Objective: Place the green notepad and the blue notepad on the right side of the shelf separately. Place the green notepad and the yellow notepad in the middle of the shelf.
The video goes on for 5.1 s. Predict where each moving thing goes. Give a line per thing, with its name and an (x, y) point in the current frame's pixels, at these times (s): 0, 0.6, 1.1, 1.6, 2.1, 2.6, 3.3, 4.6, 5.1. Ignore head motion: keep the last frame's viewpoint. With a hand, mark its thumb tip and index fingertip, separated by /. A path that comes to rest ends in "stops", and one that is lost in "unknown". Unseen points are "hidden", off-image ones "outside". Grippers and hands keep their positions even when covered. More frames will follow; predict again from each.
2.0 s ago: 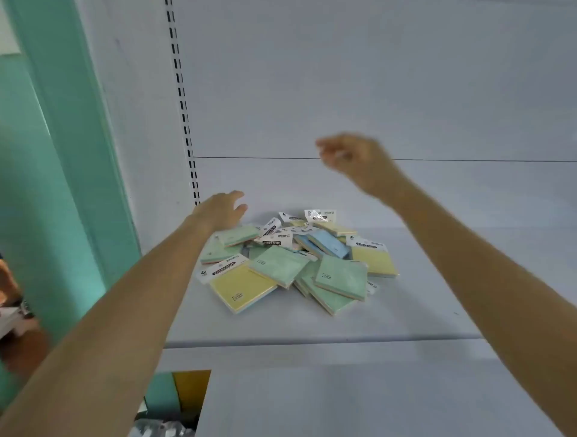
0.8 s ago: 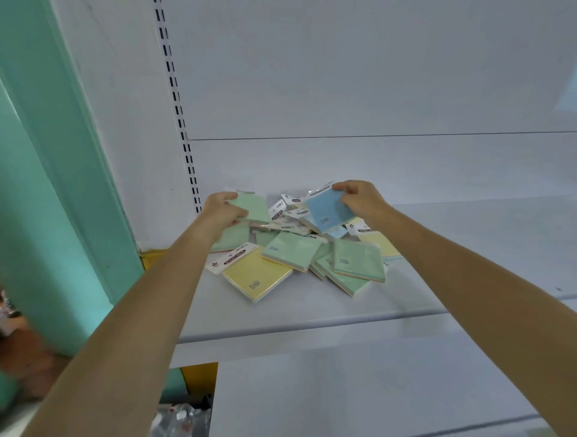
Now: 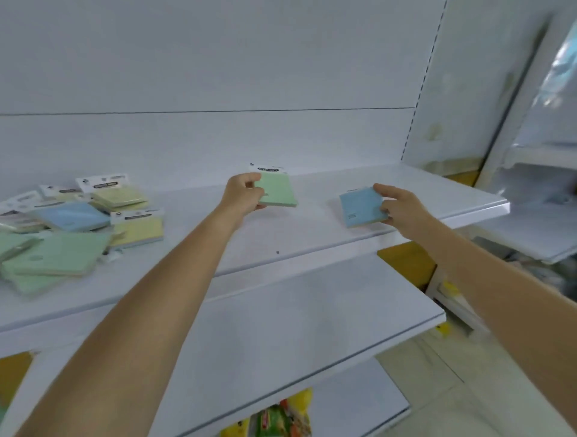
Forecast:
green notepad: (275, 187) (369, 164) (365, 174) stops
blue notepad: (362, 206) (429, 176) (404, 166) stops
yellow notepad: (117, 195) (117, 195) (117, 195) (117, 195) (117, 195) (117, 195) (117, 195) (122, 191) (128, 182)
left hand: (260, 191)/(260, 176) (361, 163)/(361, 153) (358, 172)/(356, 173) (374, 177)/(361, 174) (375, 168)/(362, 162) (277, 147)/(261, 137) (8, 191)/outside outside outside
right hand: (383, 207)/(373, 190) (448, 174)/(439, 162) (415, 165)/(406, 163) (407, 169)/(405, 166) (402, 161)/(396, 152) (310, 190)/(295, 180) (135, 193)/(127, 188) (137, 189)/(128, 176) (149, 186)/(138, 170)

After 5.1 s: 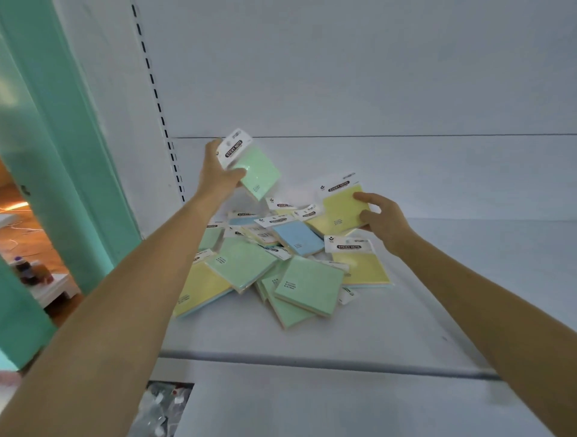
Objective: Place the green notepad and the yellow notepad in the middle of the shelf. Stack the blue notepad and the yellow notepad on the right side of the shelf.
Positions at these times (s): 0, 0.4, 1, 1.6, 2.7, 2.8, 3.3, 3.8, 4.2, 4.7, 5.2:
green notepad: (254, 169) (390, 187) outside outside outside outside outside stops
yellow notepad: (343, 208) (449, 225) outside (572, 239) stops
blue notepad: (297, 237) (297, 237) (297, 237) (297, 237) (297, 237) (297, 237) (297, 237) (297, 237) (297, 237) (301, 231) (313, 203)
yellow notepad: (320, 224) (320, 224) (320, 224) (320, 224) (320, 224) (320, 224) (320, 224) (320, 224) (320, 224) (324, 222) (363, 214)
left hand: (243, 171)/(225, 145) (363, 171)/(357, 158) outside (528, 186)/(520, 184) outside outside outside (450, 244)/(420, 221) (300, 237)/(282, 218) (297, 236)/(284, 214) (301, 199)/(301, 182)
right hand: (364, 216)/(354, 197) (481, 244)/(466, 217) outside outside outside outside outside (517, 300)/(478, 259) (358, 240)/(344, 221) (328, 230)/(323, 208) (385, 217)/(370, 195)

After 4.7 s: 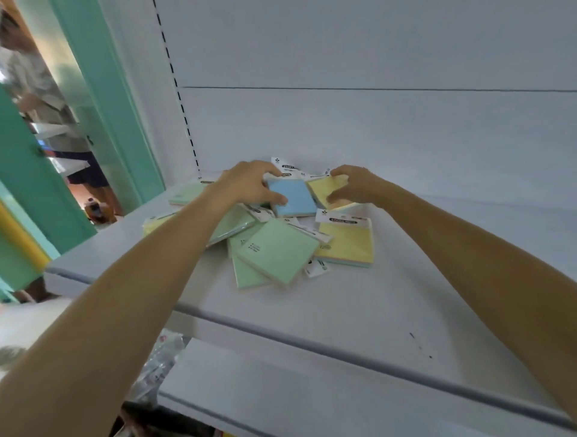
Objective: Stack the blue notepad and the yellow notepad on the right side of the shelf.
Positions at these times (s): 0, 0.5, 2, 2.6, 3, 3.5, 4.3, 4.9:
blue notepad: (293, 196) (306, 165) outside outside outside outside outside outside
yellow notepad: (328, 191) (369, 185) outside outside stops
left hand: (287, 201)/(280, 176) (293, 160)/(298, 141) outside outside outside outside outside (435, 207)/(408, 178)
right hand: (328, 199)/(330, 175) (393, 191)/(381, 163) outside outside outside outside outside (491, 291)/(460, 247)

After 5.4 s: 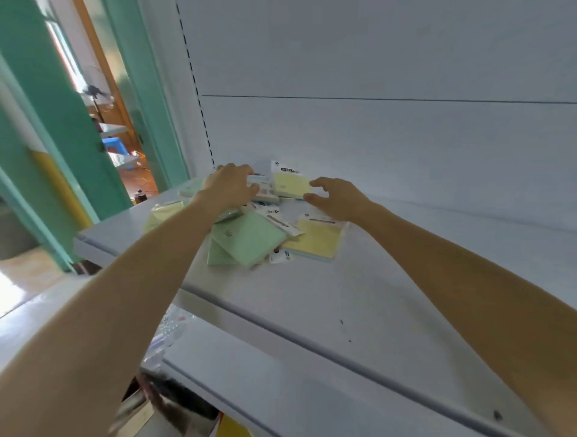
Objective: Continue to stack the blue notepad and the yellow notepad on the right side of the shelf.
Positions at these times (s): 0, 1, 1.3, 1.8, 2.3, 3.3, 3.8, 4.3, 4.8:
yellow notepad: (292, 184) (329, 190) (333, 195) (379, 199) outside outside outside stops
blue notepad: hidden hidden hidden (278, 162) (500, 206) outside outside hidden hidden
left hand: (257, 185)/(250, 171) (292, 198)/(279, 177) (275, 183)/(289, 171) (289, 170)/(299, 146) (453, 197)/(460, 171) (564, 223)/(542, 190) outside outside outside
right hand: (304, 196)/(310, 184) (339, 188)/(338, 167) (344, 193)/(343, 175) (393, 215)/(396, 185) outside outside outside outside outside

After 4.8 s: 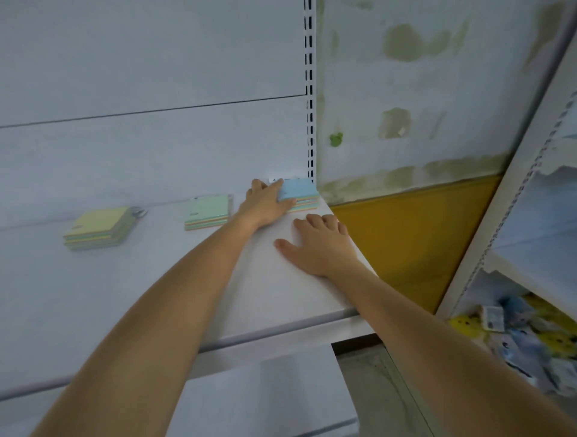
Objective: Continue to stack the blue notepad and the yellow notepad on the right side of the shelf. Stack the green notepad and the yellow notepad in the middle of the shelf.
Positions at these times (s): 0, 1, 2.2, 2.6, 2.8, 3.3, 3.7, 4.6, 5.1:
yellow notepad: hidden hidden outside outside outside outside outside (73, 211) (93, 217)
blue notepad: outside outside outside outside outside outside outside (26, 212) (52, 180)
left hand: (295, 199)/(281, 179) outside outside outside outside outside outside outside outside/(5, 161)
right hand: (278, 239)/(297, 229) outside outside outside outside outside outside (94, 205)/(107, 187) (111, 197)/(127, 180)

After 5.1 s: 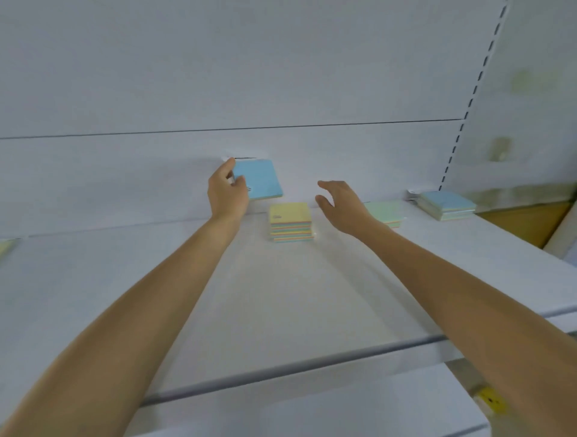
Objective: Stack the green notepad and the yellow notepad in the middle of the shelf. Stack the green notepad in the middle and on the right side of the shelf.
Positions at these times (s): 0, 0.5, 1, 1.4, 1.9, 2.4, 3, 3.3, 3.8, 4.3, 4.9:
blue notepad: (257, 178) (433, 174) (447, 191) (450, 196) (442, 196) stops
yellow notepad: (5, 246) (5, 246) (5, 246) (5, 246) (5, 246) (5, 246) (5, 246) outside outside (76, 221) (302, 246)
green notepad: outside outside outside outside outside outside outside outside outside outside (203, 213)
left hand: (238, 177)/(233, 159) (427, 174)/(413, 166) (445, 190)/(430, 186) (465, 201)/(441, 194) (415, 202)/(401, 183) (175, 265)/(165, 235) outside outside outside outside (181, 220)/(190, 189)
right hand: (319, 196)/(320, 182) (477, 241)/(477, 220) (477, 243)/(474, 228) (478, 243)/(473, 233) (473, 236)/(465, 215) (208, 309)/(202, 278) outside outside outside (64, 221)/(57, 191) (325, 266)/(318, 224)

